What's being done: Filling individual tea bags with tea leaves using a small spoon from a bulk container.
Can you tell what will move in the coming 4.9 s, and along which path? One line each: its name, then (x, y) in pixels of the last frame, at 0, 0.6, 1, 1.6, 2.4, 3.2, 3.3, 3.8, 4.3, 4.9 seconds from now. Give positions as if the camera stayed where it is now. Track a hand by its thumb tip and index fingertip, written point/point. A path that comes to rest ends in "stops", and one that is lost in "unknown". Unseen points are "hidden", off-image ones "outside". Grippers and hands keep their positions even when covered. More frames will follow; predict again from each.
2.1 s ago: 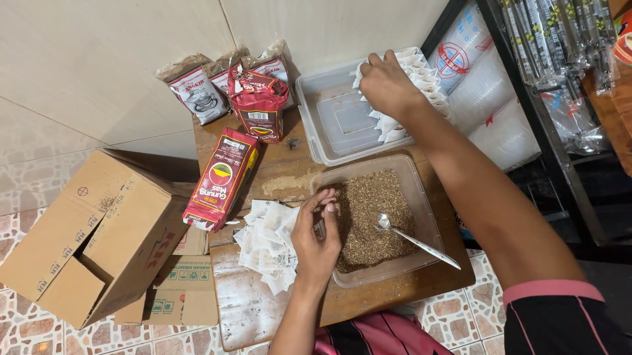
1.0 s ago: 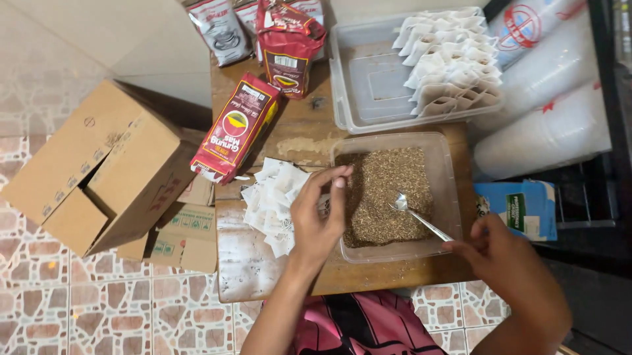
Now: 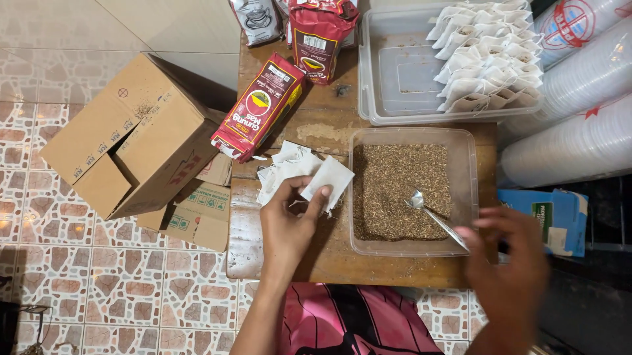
long metal spoon: (439, 221) (439, 221) (439, 221) (439, 221) (455, 201) (521, 216) (513, 217) (506, 213) (508, 203) (442, 191)
white paper tea bag: (328, 182) (402, 202) (414, 212) (425, 218) (390, 188) (403, 193) (404, 193) (406, 197) (402, 193) (377, 178)
left hand: (326, 189)/(315, 182) (386, 202)/(382, 181) (404, 213)/(403, 191) (428, 230)/(425, 197) (391, 196)/(389, 169) (401, 202)/(400, 173) (402, 202)/(402, 175) (405, 207)/(406, 177) (405, 205)/(400, 172) (379, 187)/(372, 155)
right hand: (460, 233)/(478, 228) (403, 218)/(410, 215) (428, 216)/(430, 214) (430, 229)/(439, 227) (462, 233)/(470, 220) (569, 245)/(541, 247) (562, 246)/(536, 246) (522, 243)/(503, 236) (530, 270)/(513, 255) (456, 208)/(438, 203)

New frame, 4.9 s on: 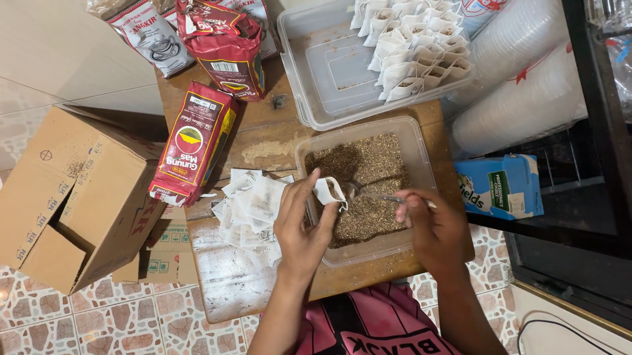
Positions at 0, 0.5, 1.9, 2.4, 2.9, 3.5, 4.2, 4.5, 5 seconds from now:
long metal spoon: (389, 198) (465, 202) (407, 191) (413, 196) (465, 209) (444, 234) (431, 197) (396, 220) (470, 219)
white paper tea bag: (329, 191) (356, 196) (339, 199) (334, 196) (352, 206) (367, 209) (333, 195) (337, 196) (351, 198)
left hand: (334, 199)/(317, 170) (361, 209)/(350, 178) (339, 206)/(331, 176) (335, 203)/(326, 174) (353, 213)/(347, 183) (371, 221)/(366, 189) (338, 205)/(322, 175) (340, 205)/(327, 177) (354, 210)/(346, 178)
right hand: (415, 199)/(398, 196) (522, 203)/(496, 206) (438, 189)/(424, 190) (462, 193)/(434, 189) (544, 217)/(504, 210) (477, 246)/(456, 232) (471, 209)/(458, 199) (425, 228)/(410, 222) (536, 226)/(506, 225)

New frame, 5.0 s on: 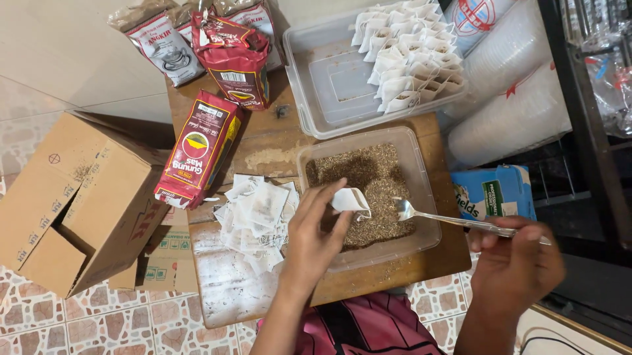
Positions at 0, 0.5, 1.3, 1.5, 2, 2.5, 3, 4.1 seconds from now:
long metal spoon: (464, 223) (441, 227) (414, 219) (412, 223) (469, 210) (454, 205) (450, 218) (446, 231)
white paper tea bag: (350, 201) (364, 206) (327, 191) (329, 191) (353, 201) (364, 207) (364, 207) (379, 231)
left hand: (352, 213)/(345, 181) (367, 219)/(363, 188) (343, 203)/(322, 173) (344, 202)/(324, 173) (364, 218)/(352, 180) (373, 223)/(365, 186) (373, 224)/(366, 188) (370, 228)/(377, 218)
right hand: (527, 229)/(499, 229) (481, 243)/(463, 231) (453, 223)/(435, 225) (448, 218)/(428, 222) (533, 210)/(504, 212) (522, 210)/(494, 210) (502, 234)/(483, 223) (502, 238)/(473, 231)

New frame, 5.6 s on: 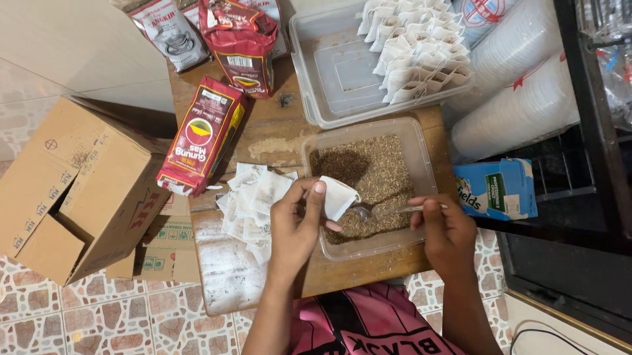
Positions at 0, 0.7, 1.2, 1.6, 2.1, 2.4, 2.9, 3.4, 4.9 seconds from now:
long metal spoon: (397, 211) (465, 192) (439, 217) (453, 201) (440, 215) (479, 202) (458, 207) (438, 220) (454, 210)
white paper tea bag: (337, 198) (361, 209) (368, 211) (345, 203) (340, 199) (363, 208) (369, 211) (369, 210) (363, 209)
left hand: (319, 188)/(333, 183) (378, 222)/(369, 184) (384, 222)/(375, 186) (363, 214)/(350, 179) (360, 205)/(344, 170) (381, 219)/(366, 179) (387, 220)/(375, 182) stops
right hand: (432, 200)/(411, 205) (532, 188)/(497, 193) (479, 232)/(453, 219) (515, 219)/(497, 209) (486, 205)/(467, 212) (546, 203)/(515, 205) (520, 210)/(494, 212) (503, 253)/(480, 236) (522, 216)/(496, 213)

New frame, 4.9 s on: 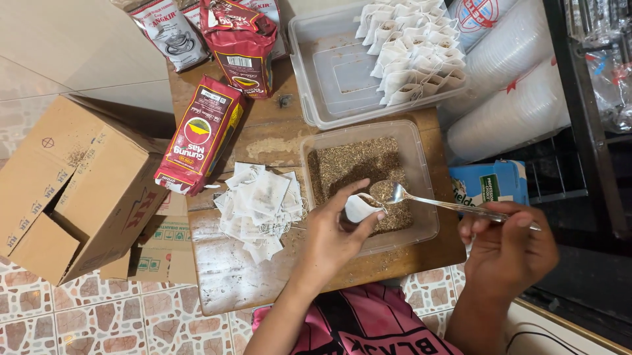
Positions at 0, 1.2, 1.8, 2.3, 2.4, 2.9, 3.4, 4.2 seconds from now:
long metal spoon: (452, 206) (423, 251) (473, 217) (397, 228) (409, 226) stops
white paper tea bag: (361, 208) (364, 211) (362, 207) (369, 208) (374, 213) (376, 213) (379, 206) (384, 212)
left hand: (382, 218)/(370, 182) (376, 216)/(370, 179) (381, 218)/(366, 180) (373, 210)/(371, 174) (375, 213)/(377, 180) (373, 214)/(374, 172) (363, 204)/(366, 200) (374, 210)/(378, 202)
right hand: (518, 215)/(493, 212) (476, 286)/(457, 262) (528, 218)/(507, 218) (450, 225)/(443, 225) (451, 219)/(459, 208) (394, 218)/(397, 218) (385, 216)/(395, 194) (379, 220)/(384, 209)

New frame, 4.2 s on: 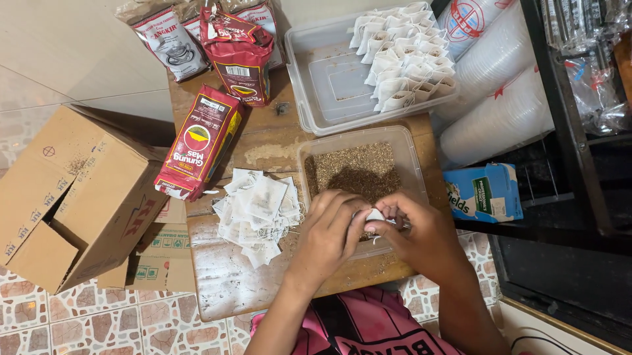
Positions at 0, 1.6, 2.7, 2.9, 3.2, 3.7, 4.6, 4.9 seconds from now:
white paper tea bag: (376, 217) (369, 216) (534, 275) (401, 212) (461, 195) (412, 182) (438, 214) (391, 183)
left hand: (366, 214)/(370, 206) (373, 230)/(374, 199) (319, 210)/(330, 183) (289, 208)/(317, 183) (296, 202)/(320, 182) (302, 199)/(322, 182) (305, 204)/(327, 188) (317, 207)/(329, 183)
right hand: (372, 224)/(377, 214) (393, 215)/(386, 212) (501, 237)/(477, 231) (415, 197)/(420, 192) (442, 196)/(448, 193) (422, 188)/(424, 182) (427, 199)/(433, 188) (410, 194)/(414, 184)

